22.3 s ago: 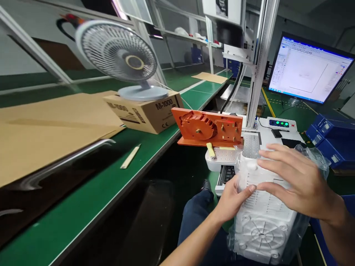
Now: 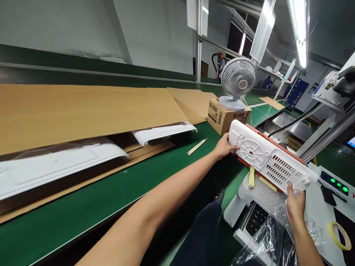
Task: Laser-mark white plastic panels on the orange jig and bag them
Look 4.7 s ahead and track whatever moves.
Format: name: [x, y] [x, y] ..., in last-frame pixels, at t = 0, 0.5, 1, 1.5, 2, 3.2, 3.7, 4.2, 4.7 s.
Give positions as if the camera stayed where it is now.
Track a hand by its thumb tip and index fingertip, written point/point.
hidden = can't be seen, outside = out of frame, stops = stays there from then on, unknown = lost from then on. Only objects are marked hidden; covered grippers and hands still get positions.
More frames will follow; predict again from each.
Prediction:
left hand: [240, 147]/[234, 135] [243, 140]/[237, 133] [240, 139]/[235, 133] [240, 140]/[234, 135] [226, 165]/[218, 157] [213, 230]/[212, 222] stops

